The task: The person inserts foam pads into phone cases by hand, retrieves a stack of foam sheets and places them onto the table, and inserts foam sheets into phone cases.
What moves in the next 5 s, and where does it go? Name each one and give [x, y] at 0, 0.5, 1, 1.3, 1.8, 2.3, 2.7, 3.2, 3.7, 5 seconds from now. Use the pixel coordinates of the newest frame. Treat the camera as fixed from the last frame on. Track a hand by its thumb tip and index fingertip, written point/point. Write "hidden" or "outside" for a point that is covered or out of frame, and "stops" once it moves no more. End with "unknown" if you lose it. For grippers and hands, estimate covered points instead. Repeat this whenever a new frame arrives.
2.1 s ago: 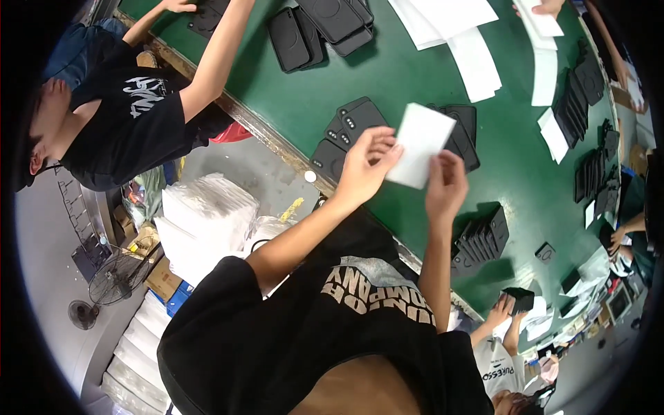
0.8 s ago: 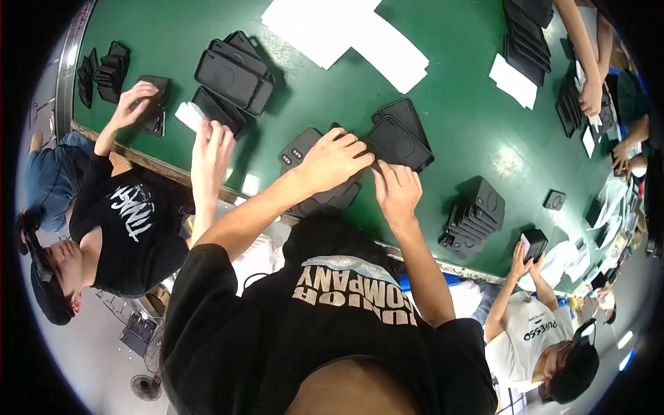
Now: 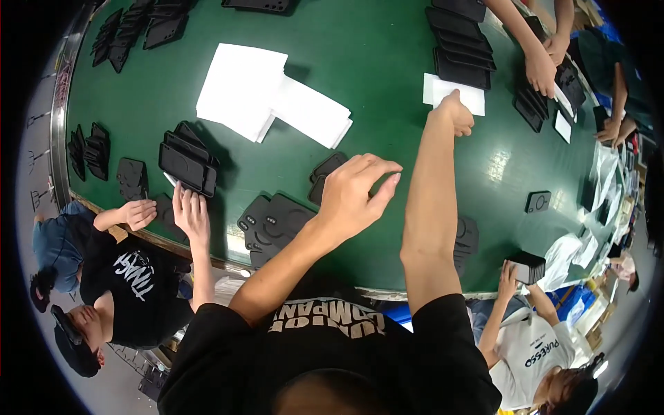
white foam pad: [454, 94] [384, 190] [410, 164] [367, 185] [351, 191] [348, 206] [353, 191] hidden hidden hidden
black phone case: [322, 188] [322, 188] [328, 212] [324, 217] [324, 217] [324, 217] [324, 217] [324, 217] [324, 217] hidden
black phone case: [331, 166] [331, 166] [331, 166] [347, 164] [346, 185] [348, 196] [346, 199] [348, 200] [363, 193] [363, 193]
bunch of white foam pads: hidden hidden hidden hidden hidden [287, 88] [287, 88] [287, 88] [299, 89] [377, 220]
left hand: [388, 180]/[391, 171] [314, 191]/[310, 184] [318, 184]/[322, 174] [330, 159]/[334, 147] [332, 181]/[330, 170] [322, 186]/[329, 178] [325, 179]/[335, 170] [324, 173]/[337, 165] [310, 106]/[302, 93] [366, 200]/[365, 197]
right hand: [461, 95]/[456, 112] [401, 194]/[409, 188] [414, 171]/[419, 173] [380, 185]/[396, 180] [365, 198]/[376, 189] [363, 212]/[368, 204] [364, 199]/[367, 190] [380, 204]/[381, 195] [376, 182]/[379, 166] [388, 223]/[391, 213]

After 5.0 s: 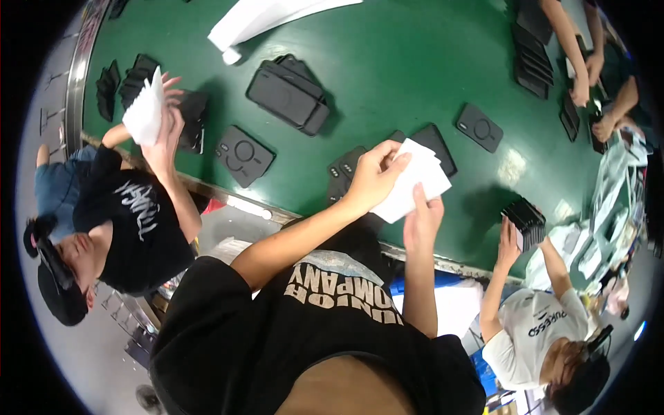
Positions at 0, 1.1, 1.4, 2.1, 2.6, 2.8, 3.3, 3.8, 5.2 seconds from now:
black phone case: [436, 148] [399, 138] [391, 130] hidden hidden hidden hidden hidden hidden
bunch of white foam pads: [412, 182] [475, 173] [464, 169] [532, 86] [528, 108] [487, 112] [338, 16] [347, 22] [306, 60]
white foam pad: hidden hidden hidden [555, 62] [538, 53] stops
strip of white foam pads: [249, 21] [249, 21] [249, 21] [249, 21] [249, 21] [249, 21] [264, 19] [289, 32] [293, 76]
left hand: [402, 160]/[401, 157] [359, 119]/[374, 123] [402, 189]/[416, 162] [448, 125]/[450, 118] [427, 138]/[431, 126] [404, 133]/[409, 120] [226, 27]/[214, 10] [267, 40]/[264, 27] [246, 86]/[242, 69]
right hand: [419, 187]/[421, 178] [478, 173]/[483, 171] [470, 167]/[477, 168] [538, 91]/[538, 98] [537, 104]/[534, 107] [499, 114]/[495, 112] [337, 3]/[343, 4] [340, 16]/outside [308, 75]/[325, 60]

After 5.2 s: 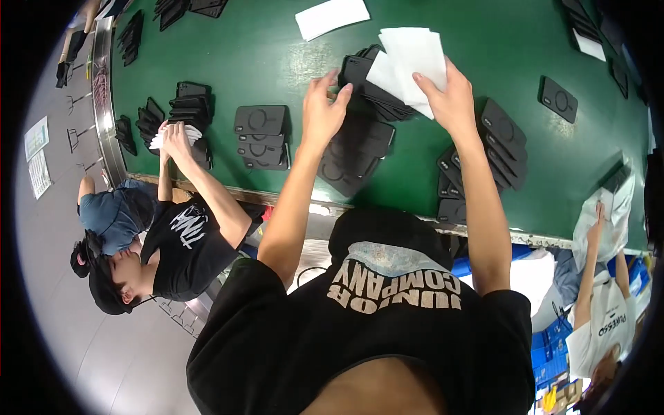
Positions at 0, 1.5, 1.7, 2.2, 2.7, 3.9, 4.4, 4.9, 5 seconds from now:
bunch of white foam pads: [415, 64] [514, 75] [492, 95] [431, 57] [446, 124] hidden [505, 155] [499, 149] [498, 148]
black phone case: [363, 78] [396, 121] [396, 122] [396, 122] hidden hidden hidden hidden hidden
black phone case: hidden [427, 77] [427, 77] [401, 54] [393, 123] [407, 110] [426, 110] stops
left hand: [347, 91]/[336, 74] [375, 97]/[380, 92] [364, 86]/[374, 79] [406, 67]/[403, 45] [361, 114]/[367, 108] [431, 139]/[442, 123] [432, 131]/[446, 114] [430, 121]/[438, 102] [432, 116]/[441, 99]
right hand: [417, 78]/[426, 62] [514, 89]/[524, 91] [498, 101]/[506, 103] [435, 62]/[450, 64] [447, 135]/[453, 135] unknown

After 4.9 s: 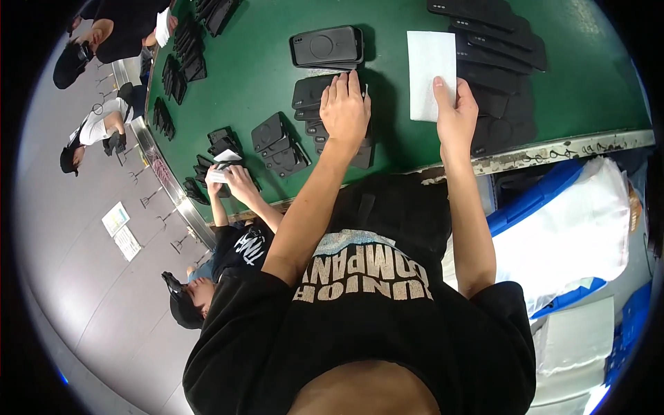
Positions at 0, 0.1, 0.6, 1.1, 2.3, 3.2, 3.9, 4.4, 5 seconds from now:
bunch of white foam pads: [433, 73] [429, 73] [424, 73] [343, 54] [322, 103] hidden hidden hidden hidden
black phone case: [320, 91] [320, 91] [320, 95] [338, 96] hidden hidden hidden hidden hidden
black phone case: [325, 47] [325, 47] [325, 47] [325, 47] [318, 101] [351, 105] [371, 112] stops
left hand: [362, 91]/[351, 72] [358, 86]/[349, 69] [359, 88]/[354, 75] [302, 76]/[292, 74] [308, 104]/[308, 93] [326, 110]/[335, 90] [361, 110]/[357, 97] [341, 217]/[342, 210] [431, 269]/[432, 263]

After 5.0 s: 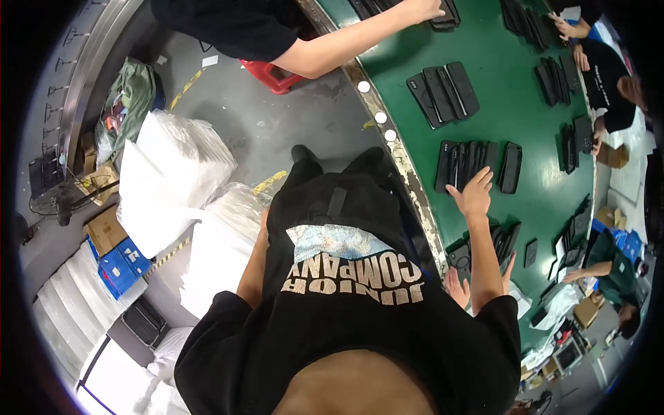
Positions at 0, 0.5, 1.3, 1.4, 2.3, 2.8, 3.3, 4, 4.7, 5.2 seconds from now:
stack of large white foam sheets: [166, 176] [166, 176] [166, 176] [163, 175] [162, 174] [151, 177] [170, 177] [196, 143] [287, 160] [442, 6]
perforated white foam strip: hidden [208, 209] [208, 209] [208, 209] [207, 207] [171, 241] [197, 204] hidden hidden hidden
left hand: [280, 208]/[281, 204] [260, 218]/[264, 216] [231, 223]/[238, 222] [228, 221]/[235, 220] [200, 212]/[207, 212] [168, 247]/[170, 245] [182, 211]/[186, 206] [149, 193]/[160, 189] [203, 84]/[216, 89] outside
right hand: [460, 187]/[489, 169] [504, 207]/[526, 189] [155, 159]/[166, 156] [154, 165]/[166, 163] [155, 167]/[163, 162] [150, 176]/[157, 171] [145, 183]/[155, 176] [211, 233]/[214, 183] [264, 283]/[292, 264] [443, 143]/[465, 120]

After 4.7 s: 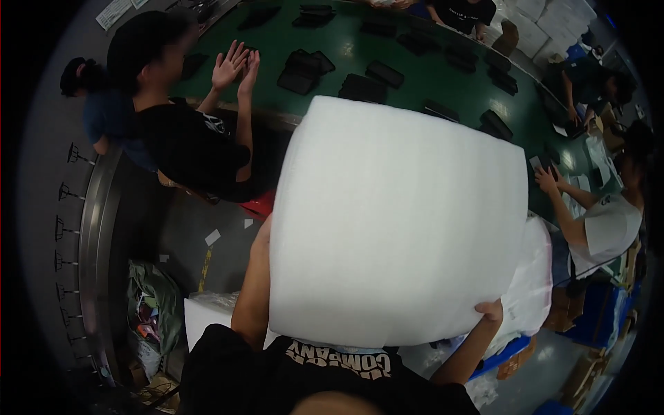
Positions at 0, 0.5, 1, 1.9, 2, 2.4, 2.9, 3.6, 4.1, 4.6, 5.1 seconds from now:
stack of large white foam sheets: [399, 220] [405, 35] [364, 6] [366, 32] stops
perforated white foam strip: hidden hidden [372, 47] [430, 54] [436, 74] [456, 101] [439, 107] [455, 99] [470, 94] [524, 124] [513, 116]
left hand: [283, 205]/[298, 205] [265, 35]/[275, 41] [286, 4]/[286, 7] [414, 42]/[415, 43] [428, 62]/[428, 63] [464, 89]/[457, 93] [447, 93]/[443, 93] [462, 94]/[449, 94] [467, 75]/[462, 90] [496, 111]/[487, 116] [489, 117]/[486, 115]
right hand: [471, 313]/[477, 274] [474, 108]/[466, 93] [413, 52]/[410, 59] [461, 67]/[446, 67] [477, 87]/[462, 87] [470, 99]/[460, 108] [516, 112]/[506, 113] [470, 104]/[469, 111] [480, 101]/[478, 102] [528, 132]/[527, 136] [519, 124]/[520, 127]

